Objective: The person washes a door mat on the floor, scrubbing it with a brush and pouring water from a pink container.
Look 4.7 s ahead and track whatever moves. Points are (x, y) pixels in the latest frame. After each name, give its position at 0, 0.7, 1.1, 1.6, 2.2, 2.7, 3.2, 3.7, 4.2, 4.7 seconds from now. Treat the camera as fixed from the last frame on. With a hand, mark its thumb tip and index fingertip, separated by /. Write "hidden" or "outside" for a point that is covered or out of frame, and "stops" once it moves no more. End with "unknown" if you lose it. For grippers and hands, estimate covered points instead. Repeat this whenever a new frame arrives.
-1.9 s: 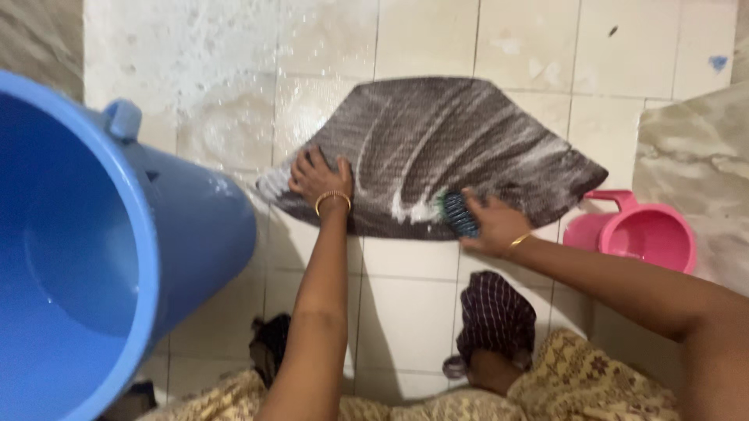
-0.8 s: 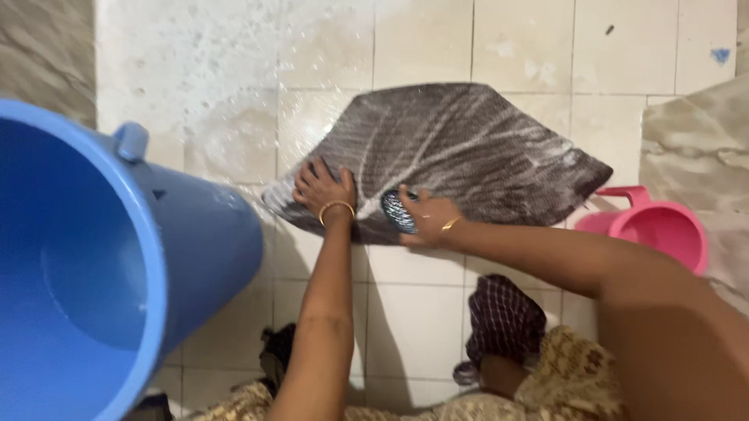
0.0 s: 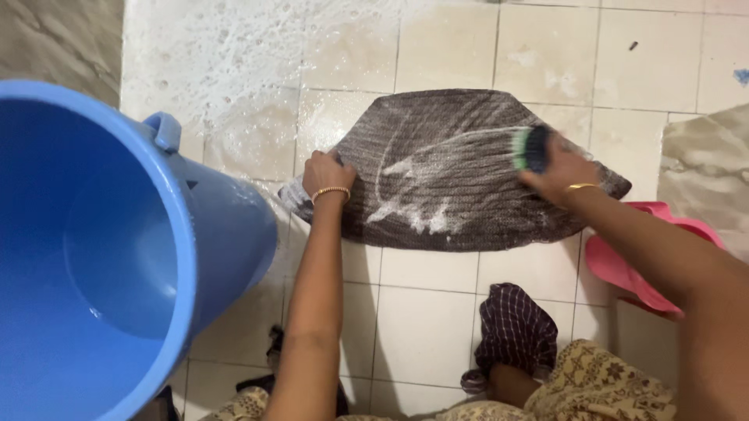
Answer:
dark scrub brush with green bristles: (535, 151) (524, 133) (405, 182) (405, 106) (400, 100) (492, 104) (345, 176) (327, 173) (371, 104) (362, 119)
left hand: (346, 163)/(337, 157) (344, 152)/(345, 158) (344, 156)/(344, 157) (355, 160)/(344, 161) (357, 157)/(346, 158) (352, 156)/(343, 157) (286, 116)/(291, 115) (272, 123)/(280, 120) (266, 128)/(274, 123) (260, 131)/(270, 125)
right hand: (513, 175)/(553, 134) (500, 142)/(544, 119) (408, 205)/(408, 146) (403, 120)/(439, 84) (380, 122)/(419, 84) (462, 116)/(510, 81) (355, 192)/(355, 130) (332, 198)/(338, 136) (359, 136)/(381, 83) (359, 151)/(371, 94)

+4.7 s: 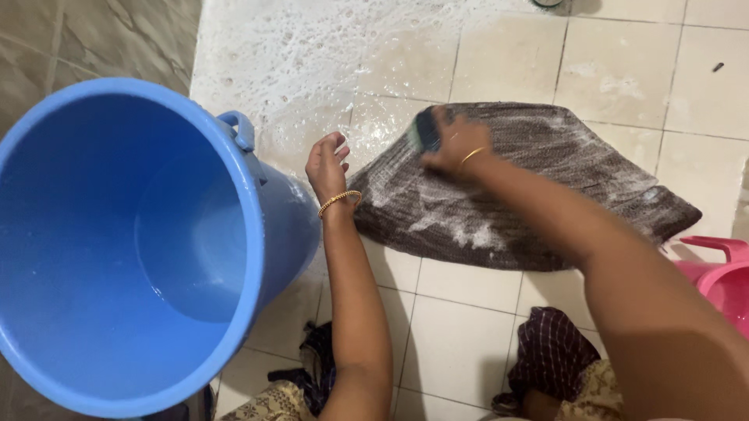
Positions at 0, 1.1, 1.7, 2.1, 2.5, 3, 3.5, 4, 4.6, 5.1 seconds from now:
dark scrub brush with green bristles: (427, 133) (407, 195) (497, 124) (437, 218) (465, 191) (543, 126) (480, 241) (507, 251) (555, 217) (624, 183)
left hand: (331, 139)/(340, 134) (330, 138)/(338, 133) (338, 130)/(348, 126) (346, 142)/(354, 137) (404, 147)/(395, 161) (419, 184)/(399, 182) (421, 182)/(391, 159) (422, 182)/(390, 158) (424, 181)/(391, 155) (427, 183)/(396, 161)
right hand: (421, 165)/(439, 109) (406, 224)/(412, 166) (478, 162)/(506, 106) (451, 240)/(438, 185) (468, 220)/(488, 176) (524, 163)/(548, 108) (494, 261)/(475, 208) (515, 277)/(504, 224) (552, 247)/(561, 197) (599, 209)/(631, 162)

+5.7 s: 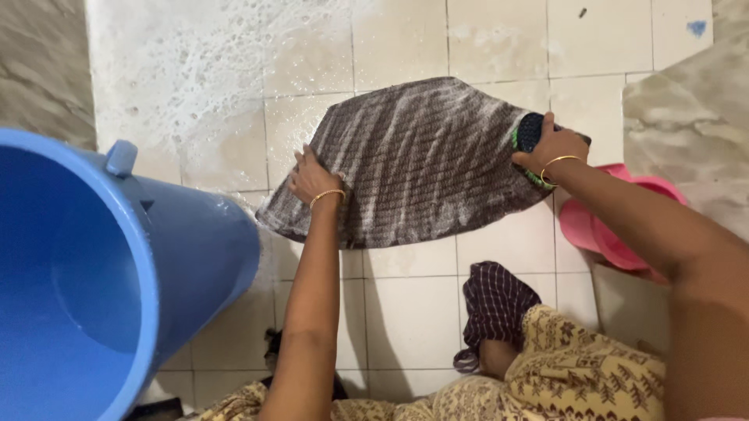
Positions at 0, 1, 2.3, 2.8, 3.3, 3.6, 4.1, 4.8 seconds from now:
brown door mat: (421, 165) (421, 202) (422, 206) (429, 187) (419, 163) (413, 172) (413, 162) (420, 172)
dark scrub brush with green bristles: (530, 139) (394, 131) (501, 104) (464, 225) (507, 76) (498, 86) (482, 56) (482, 116)
left hand: (339, 173)/(309, 149) (394, 233)/(353, 230) (365, 254)/(362, 183) (359, 246)/(360, 180) (371, 261)/(358, 187) (372, 264)/(357, 188) (377, 261)/(358, 187) (375, 200)/(324, 174)
right hand: (512, 154)/(553, 104) (391, 154)/(407, 115) (475, 117)/(512, 96) (468, 244)/(465, 212) (486, 86)/(518, 60) (482, 101)/(513, 81) (463, 67)/(489, 49) (463, 132)/(498, 101)

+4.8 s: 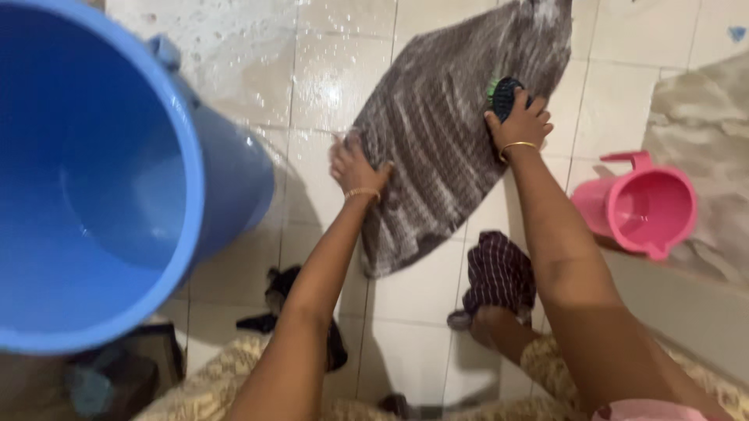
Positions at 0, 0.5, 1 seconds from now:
brown door mat: (451, 131) (432, 141) (441, 145)
dark scrub brush with green bristles: (508, 101) (497, 203) (501, 206)
left hand: (394, 168)/(350, 134) (376, 187)/(360, 171) (400, 194)/(390, 164)
right hand: (487, 114)/(523, 89) (472, 201)/(511, 187) (436, 185)/(468, 176)

